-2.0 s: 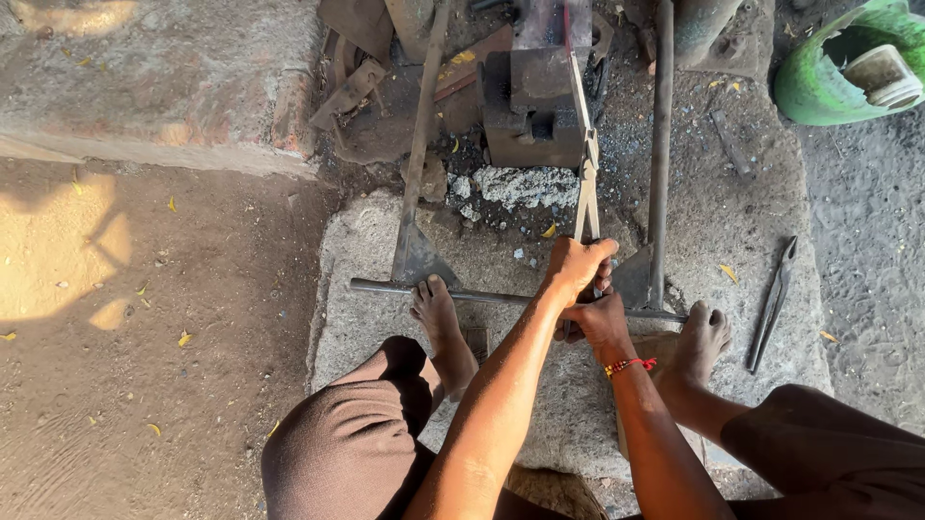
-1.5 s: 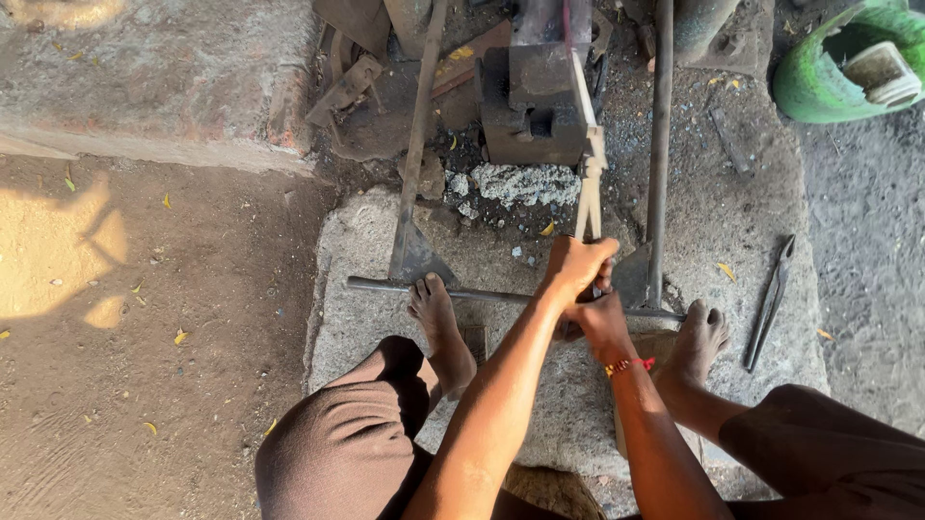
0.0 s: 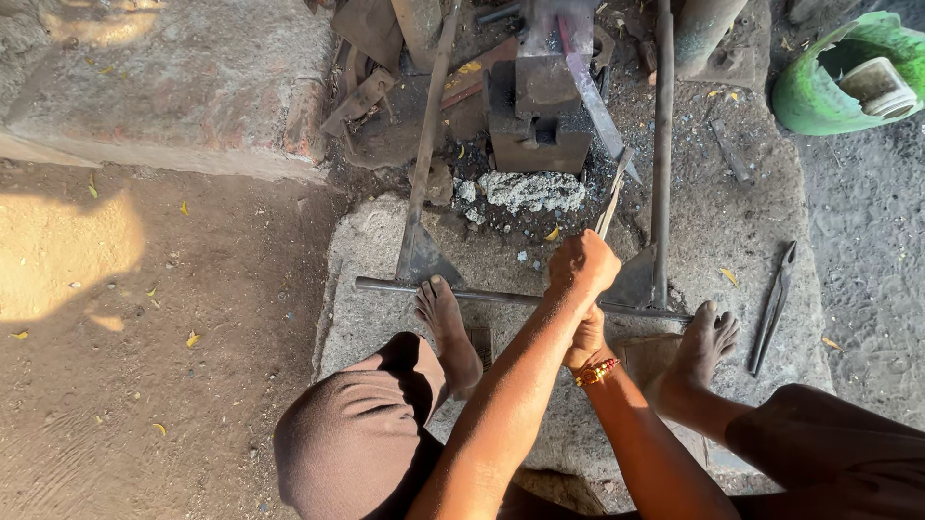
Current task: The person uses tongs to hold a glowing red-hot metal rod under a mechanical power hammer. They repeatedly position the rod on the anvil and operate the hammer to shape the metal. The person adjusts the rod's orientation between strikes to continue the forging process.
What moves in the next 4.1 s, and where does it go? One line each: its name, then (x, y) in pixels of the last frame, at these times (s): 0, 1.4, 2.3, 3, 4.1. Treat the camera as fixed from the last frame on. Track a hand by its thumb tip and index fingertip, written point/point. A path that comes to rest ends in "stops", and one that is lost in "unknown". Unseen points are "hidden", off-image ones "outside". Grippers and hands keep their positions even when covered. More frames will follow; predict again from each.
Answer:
long metal tongs: (607, 214) (586, 212) (578, 205) (599, 191) (609, 214)
flat hot metal rod: (593, 101) (575, 94) (565, 90) (592, 91) (596, 109)
left hand: (607, 255)/(590, 266) (612, 251)/(605, 266) (608, 242)/(601, 259) (592, 231)/(583, 233) (603, 256)/(594, 260)
right hand: (575, 303)/(555, 293) (558, 310)/(573, 295) (556, 307)/(565, 297) (561, 281)/(542, 273) (573, 309)/(556, 299)

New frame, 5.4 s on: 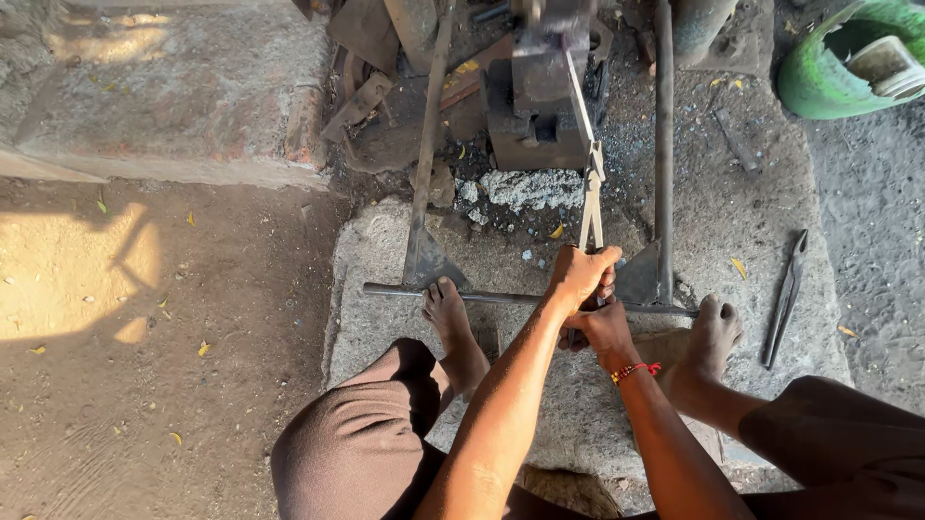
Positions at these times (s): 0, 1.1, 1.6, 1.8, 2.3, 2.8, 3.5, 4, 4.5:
long metal tongs: (593, 211) (588, 198) (602, 188) (604, 184) (608, 196) (611, 211) (602, 220) (598, 211) (597, 204)
flat hot metal rod: (578, 95) (573, 87) (591, 87) (592, 81) (598, 94) (597, 105) (588, 106) (585, 93) (582, 88)
left hand: (619, 250)/(612, 265) (618, 237)/(611, 254) (604, 228)/(591, 237) (603, 226)/(590, 235) (611, 238)/(597, 247) (617, 251)/(603, 261) (628, 259)/(621, 275) (629, 250)/(620, 268) (627, 240)/(619, 259)
right hand: (563, 316)/(572, 303) (562, 305)/(577, 290) (567, 283)/(550, 278) (569, 277)/(549, 270) (577, 290)/(556, 281) (580, 305)/(560, 294) (568, 328)/(575, 314) (569, 319)/(579, 309) (570, 309)/(587, 293)

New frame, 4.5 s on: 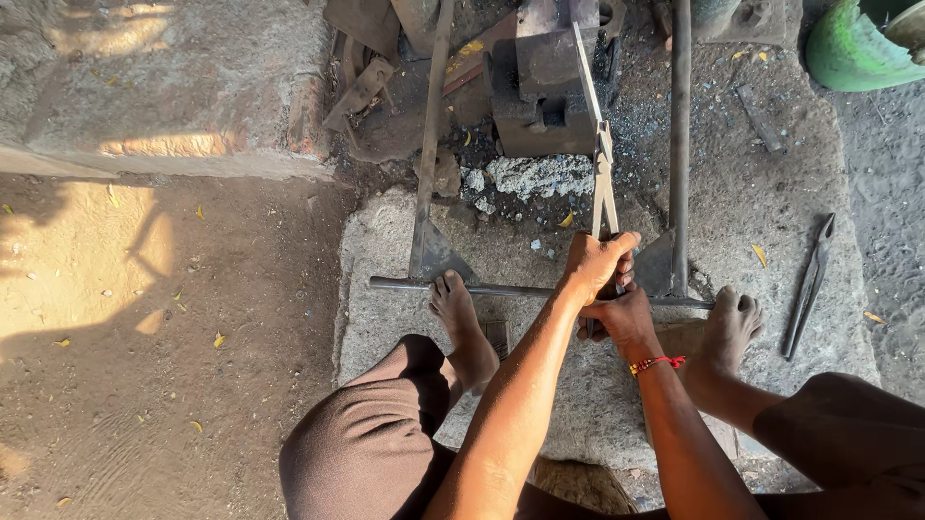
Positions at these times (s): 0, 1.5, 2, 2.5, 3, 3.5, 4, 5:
long metal tongs: (604, 195) (623, 188) (628, 203) (636, 216) (610, 208) (608, 204) (602, 198) (623, 182)
flat hot metal rod: (585, 72) (605, 71) (607, 86) (614, 97) (586, 80) (589, 80) (583, 76) (610, 75)
left hand: (636, 234)/(628, 253) (621, 234)/(614, 238) (627, 250)/(619, 254) (643, 258)/(626, 265) (646, 248)/(635, 267) (642, 246)/(630, 266) (638, 239)/(629, 258) (618, 228)/(611, 234)
right hand: (578, 305)/(596, 287) (594, 294)/(579, 290) (599, 310)/(587, 310) (602, 325)/(587, 318) (586, 324)/(596, 305) (582, 318)/(599, 303) (579, 311)/(593, 300) (587, 290)/(573, 280)

